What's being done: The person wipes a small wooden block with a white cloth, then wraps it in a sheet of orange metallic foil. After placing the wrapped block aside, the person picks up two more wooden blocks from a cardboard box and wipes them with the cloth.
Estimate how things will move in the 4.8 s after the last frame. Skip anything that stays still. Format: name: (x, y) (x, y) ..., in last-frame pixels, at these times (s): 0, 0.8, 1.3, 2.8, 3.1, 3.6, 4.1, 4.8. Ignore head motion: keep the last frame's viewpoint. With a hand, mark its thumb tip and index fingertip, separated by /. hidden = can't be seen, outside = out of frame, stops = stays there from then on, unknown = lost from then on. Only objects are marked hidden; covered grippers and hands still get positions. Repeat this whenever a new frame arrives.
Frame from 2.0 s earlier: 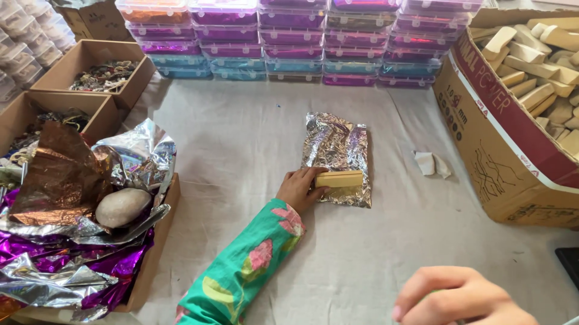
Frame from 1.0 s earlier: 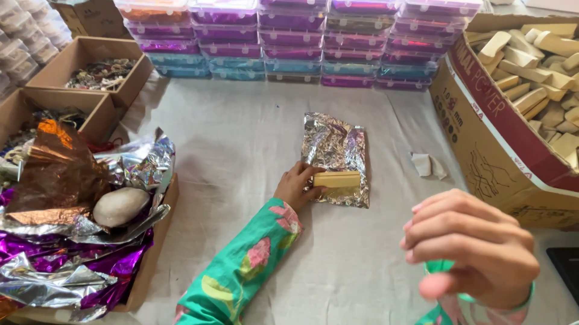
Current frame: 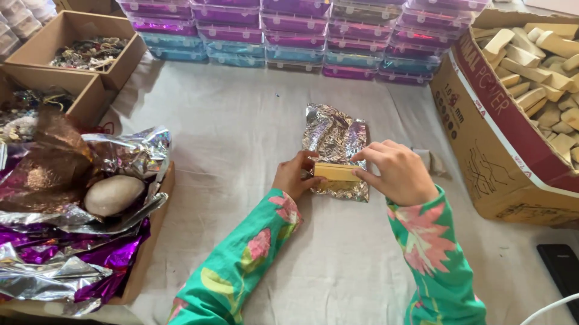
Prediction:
left hand: (323, 179)/(315, 155) (319, 169)/(318, 156) (330, 184)/(329, 158) (326, 169)/(328, 165) (343, 179)/(332, 168) (341, 181)/(334, 164) (341, 181)/(334, 166) (340, 175)/(334, 166)
right hand: (353, 170)/(358, 160) (342, 176)/(351, 162) (340, 186)/(346, 160) (362, 176)/(351, 162) (361, 173)/(352, 162) (374, 177)/(371, 169) (353, 172)/(348, 162) (349, 184)/(341, 165)

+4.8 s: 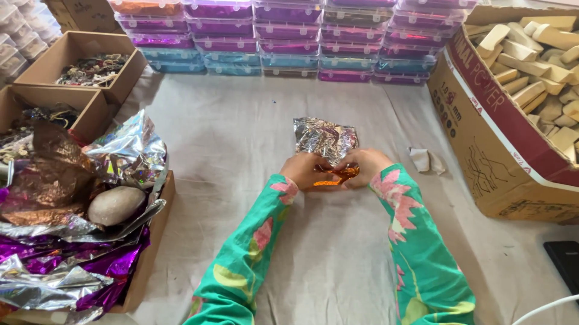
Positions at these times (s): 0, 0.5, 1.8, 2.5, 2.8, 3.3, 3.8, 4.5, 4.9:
left hand: (336, 179)/(330, 170) (334, 171)/(332, 160) (328, 172)/(327, 160) (325, 165)/(321, 159) (327, 179)/(322, 157) (329, 180)/(322, 155) (291, 151)/(277, 148) (317, 177)/(315, 155) (321, 176)/(315, 160)
right hand: (346, 187)/(337, 169) (342, 180)/(338, 166) (345, 175)/(336, 161) (341, 181)/(333, 156) stops

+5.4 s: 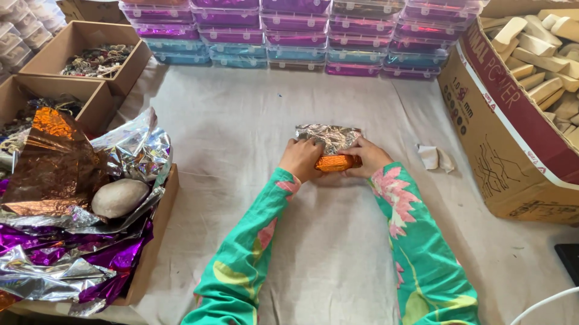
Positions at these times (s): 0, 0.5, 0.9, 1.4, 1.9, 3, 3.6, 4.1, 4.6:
orange and silver foil sheet: (332, 151) (332, 152) (329, 154) (329, 160) (327, 161) (341, 164) (340, 162) (333, 151) (338, 145)
left hand: (323, 173)/(318, 154) (323, 166)/(317, 157) (321, 162)/(314, 157) (321, 157)/(310, 147) (316, 158)/(303, 135) (329, 172)/(332, 144) (326, 172)/(322, 164) (317, 162)/(316, 146) (321, 159)/(325, 136)
right hand: (346, 175)/(339, 151) (346, 169)/(343, 152) (345, 165)/(347, 146) (344, 162)/(347, 153) (345, 162)/(344, 151) (344, 160)/(343, 152) (347, 175)/(341, 150) (386, 139)/(388, 129) (387, 128)/(390, 123)

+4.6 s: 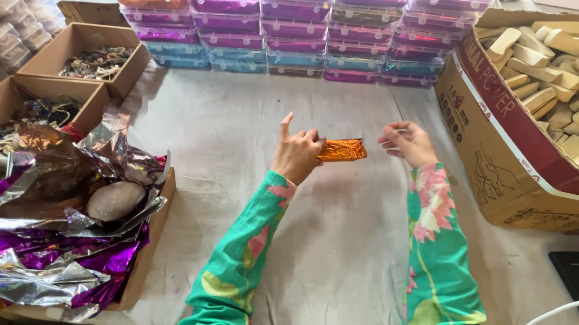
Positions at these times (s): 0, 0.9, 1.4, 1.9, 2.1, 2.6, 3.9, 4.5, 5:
orange and silver foil sheet: (337, 150) (337, 147) (336, 145) (336, 135) (339, 135) (347, 134) (314, 115) (275, 95) (279, 115)
left hand: (320, 164)/(323, 141) (321, 163)/(324, 142) (318, 161)/(320, 140) (314, 136)/(330, 119) (317, 138)/(333, 121) (324, 138)/(339, 121) (307, 117)/(319, 123) (277, 105)/(273, 102) (271, 132)/(264, 120)
right hand: (385, 133)/(388, 129) (387, 135)/(389, 116) (386, 135)/(391, 119) (389, 125)/(387, 120) (376, 130)/(373, 122) (389, 126)/(391, 114) (336, 142)/(338, 129) (320, 156)/(317, 150) (308, 176)/(305, 169)

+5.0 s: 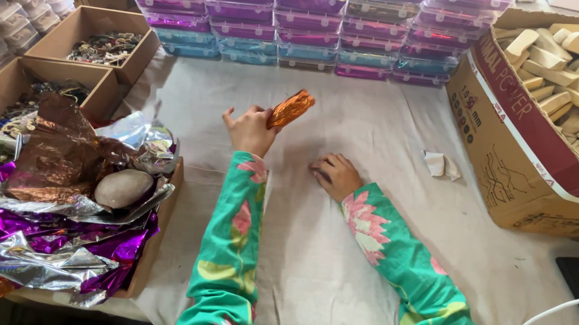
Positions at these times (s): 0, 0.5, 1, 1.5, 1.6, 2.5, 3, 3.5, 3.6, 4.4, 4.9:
orange and silver foil sheet: (288, 110) (267, 123) (261, 121) (255, 126) stops
small white cloth: (441, 164) (441, 164) (441, 164) (441, 164) (431, 162) (352, 144) (360, 147) (380, 139) (377, 142) (362, 145) (359, 160)
left hand: (279, 127)/(272, 114) (255, 131)/(251, 124) (249, 119)/(245, 122) (287, 106)/(282, 98) (293, 103)/(289, 95) (350, 141)/(346, 140) (351, 142)/(345, 139) (358, 146)/(358, 138) (359, 148)/(355, 141) (345, 136)/(345, 133) (336, 146)/(343, 139)
right hand: (315, 173)/(312, 167) (316, 174)/(313, 168) (317, 174)/(314, 168) (385, 149)/(392, 138) (411, 152)/(426, 137) (354, 147)/(362, 119) (371, 136)/(363, 129) (372, 142)/(376, 124) (377, 140)/(379, 120) (380, 133)/(381, 117) (381, 129)/(389, 116)

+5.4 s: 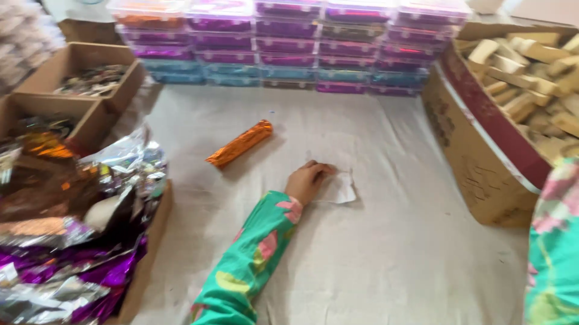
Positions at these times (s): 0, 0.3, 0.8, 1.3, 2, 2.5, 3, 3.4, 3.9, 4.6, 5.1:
pair of pale wooden blocks: hidden hidden hidden hidden hidden (546, 100) (527, 133) (515, 156) (524, 161) (517, 133) (503, 74)

